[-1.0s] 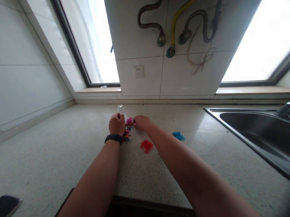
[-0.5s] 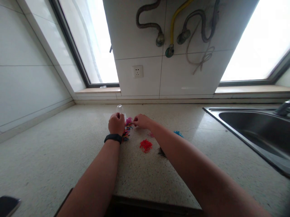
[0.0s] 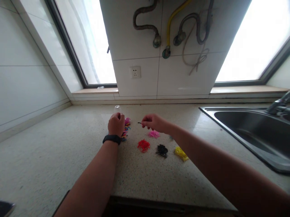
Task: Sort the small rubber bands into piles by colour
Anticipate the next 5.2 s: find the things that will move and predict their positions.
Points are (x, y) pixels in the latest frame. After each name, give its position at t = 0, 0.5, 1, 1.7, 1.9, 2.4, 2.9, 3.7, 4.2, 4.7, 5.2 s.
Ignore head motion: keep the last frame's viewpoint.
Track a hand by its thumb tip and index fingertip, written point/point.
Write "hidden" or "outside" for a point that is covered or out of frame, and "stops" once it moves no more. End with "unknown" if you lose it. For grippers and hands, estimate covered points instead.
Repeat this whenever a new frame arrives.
black rubber band: (140, 123) (168, 123) (170, 122) (166, 122) (164, 123) (161, 125) (172, 121) (166, 131) (164, 147) hidden hidden
pink rubber band: hidden (170, 127) (173, 127) (169, 125) (164, 129) (162, 131) (161, 131) (154, 127) (153, 128) (153, 128) (152, 126)
left hand: (121, 114)/(123, 117) (139, 121)/(140, 125) (140, 123)/(140, 125) (157, 130)/(156, 131) (163, 134)/(162, 134) (161, 133)/(161, 135) (160, 132)/(158, 134) (153, 128)/(152, 130) (154, 129)/(153, 131) (154, 128)/(153, 130) (153, 126)/(152, 128)
right hand: (142, 124)/(142, 126) (170, 124)/(170, 127) (173, 125)/(173, 125) (168, 125)/(168, 125) (165, 126)/(166, 127) (163, 128)/(164, 129) (171, 124)/(172, 125) (168, 132)/(169, 131) (169, 148)/(165, 148) (167, 141)/(163, 142) (169, 135)/(165, 135)

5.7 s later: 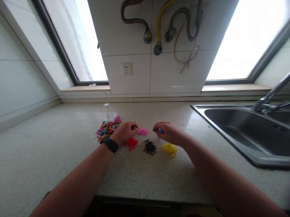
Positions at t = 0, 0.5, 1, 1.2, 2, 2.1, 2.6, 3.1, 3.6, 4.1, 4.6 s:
left hand: (140, 129)/(139, 131) (140, 130)/(139, 131) (140, 130)/(140, 131) (139, 129)/(139, 131) (134, 127)/(134, 129) (134, 128)/(135, 130) (139, 131)/(139, 133) (105, 122)/(107, 123) (99, 117)/(102, 118) (104, 120)/(106, 122) (104, 120)/(107, 120)
right hand: (157, 132)/(154, 132) (157, 133)/(154, 133) (158, 132)/(156, 132) (159, 131)/(157, 131) (158, 132)/(156, 132) (157, 132)/(155, 133) (161, 127)/(158, 127) (174, 122)/(174, 122) (172, 114)/(173, 114) (142, 117)/(141, 119) (148, 115)/(147, 118)

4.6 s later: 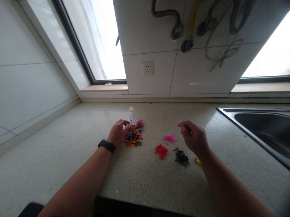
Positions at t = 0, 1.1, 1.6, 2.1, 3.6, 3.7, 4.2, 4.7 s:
black rubber band: hidden hidden (130, 125) (134, 123) (158, 139) (159, 140) (160, 143) (159, 144)
left hand: (129, 125)/(130, 125) (130, 125)/(130, 126) (130, 125)/(130, 126) (134, 121)/(134, 123) (158, 140)/(157, 140) (159, 141)/(158, 142) (160, 145)/(158, 144) (158, 143)/(157, 146)
right hand: (182, 126)/(179, 128) (182, 126)/(179, 128) (180, 128)/(178, 129) (180, 128)/(177, 129) (161, 143)/(160, 140) (161, 143)/(160, 141) (162, 144)/(161, 144) (161, 143)/(159, 144)

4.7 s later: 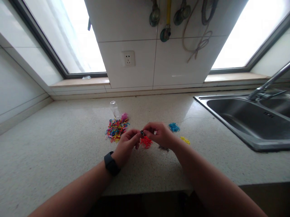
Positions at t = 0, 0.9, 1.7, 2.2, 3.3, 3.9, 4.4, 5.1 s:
black rubber band: (143, 134) (147, 129) (167, 151) (161, 154) (164, 154) (168, 151) (168, 141) (171, 138)
blue rubber band: hidden (143, 136) (158, 154) (157, 153) stops
left hand: (141, 134)/(141, 136) (141, 136)/(140, 138) (156, 154)/(153, 156) (155, 153)/(152, 155) stops
right hand: (144, 133)/(143, 134) (148, 128)/(148, 130) (169, 150)/(169, 155) (161, 153)/(162, 158) (164, 152)/(165, 156) (169, 151)/(169, 154) (171, 142)/(171, 143) (173, 138)/(170, 139)

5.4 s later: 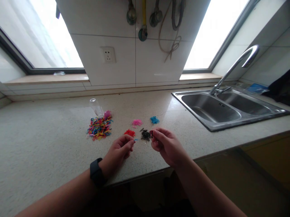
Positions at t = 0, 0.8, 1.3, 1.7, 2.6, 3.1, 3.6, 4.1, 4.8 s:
blue rubber band: (136, 140) (136, 140) (137, 141) (148, 132) hidden hidden hidden hidden hidden
left hand: (134, 141)/(132, 144) (135, 142)/(132, 144) (135, 142)/(133, 145) (147, 134)/(145, 136) (151, 122)/(150, 121) (125, 154)/(127, 155) (123, 156)/(126, 157) (121, 160)/(124, 161) (90, 165)/(94, 166)
right hand: (153, 131)/(150, 135) (149, 130)/(148, 132) (165, 133)/(162, 132) (177, 140)/(174, 140) (176, 140)/(175, 141) (176, 139)/(175, 141) (175, 138)/(173, 138) stops

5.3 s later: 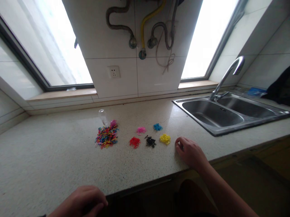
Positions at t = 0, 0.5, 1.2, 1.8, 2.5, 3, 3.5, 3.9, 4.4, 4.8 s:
yellow rubber band: hidden hidden hidden hidden hidden (118, 133) (157, 141) (159, 143) (160, 141) hidden
left hand: (100, 205)/(104, 208) (106, 154)/(109, 155) (105, 178)/(108, 182) (122, 155)/(124, 156) (121, 160)/(125, 161) (120, 156)/(124, 158) (121, 157)/(124, 158) (122, 158)/(124, 160) stops
right hand: (178, 145)/(177, 144) (178, 145)/(177, 145) (178, 144)/(177, 145) (176, 143)/(175, 142) (115, 138)/(117, 136) (119, 133)/(119, 133) (158, 144)/(158, 144) (159, 145)/(159, 144) (161, 142)/(161, 142) (165, 142)/(166, 142)

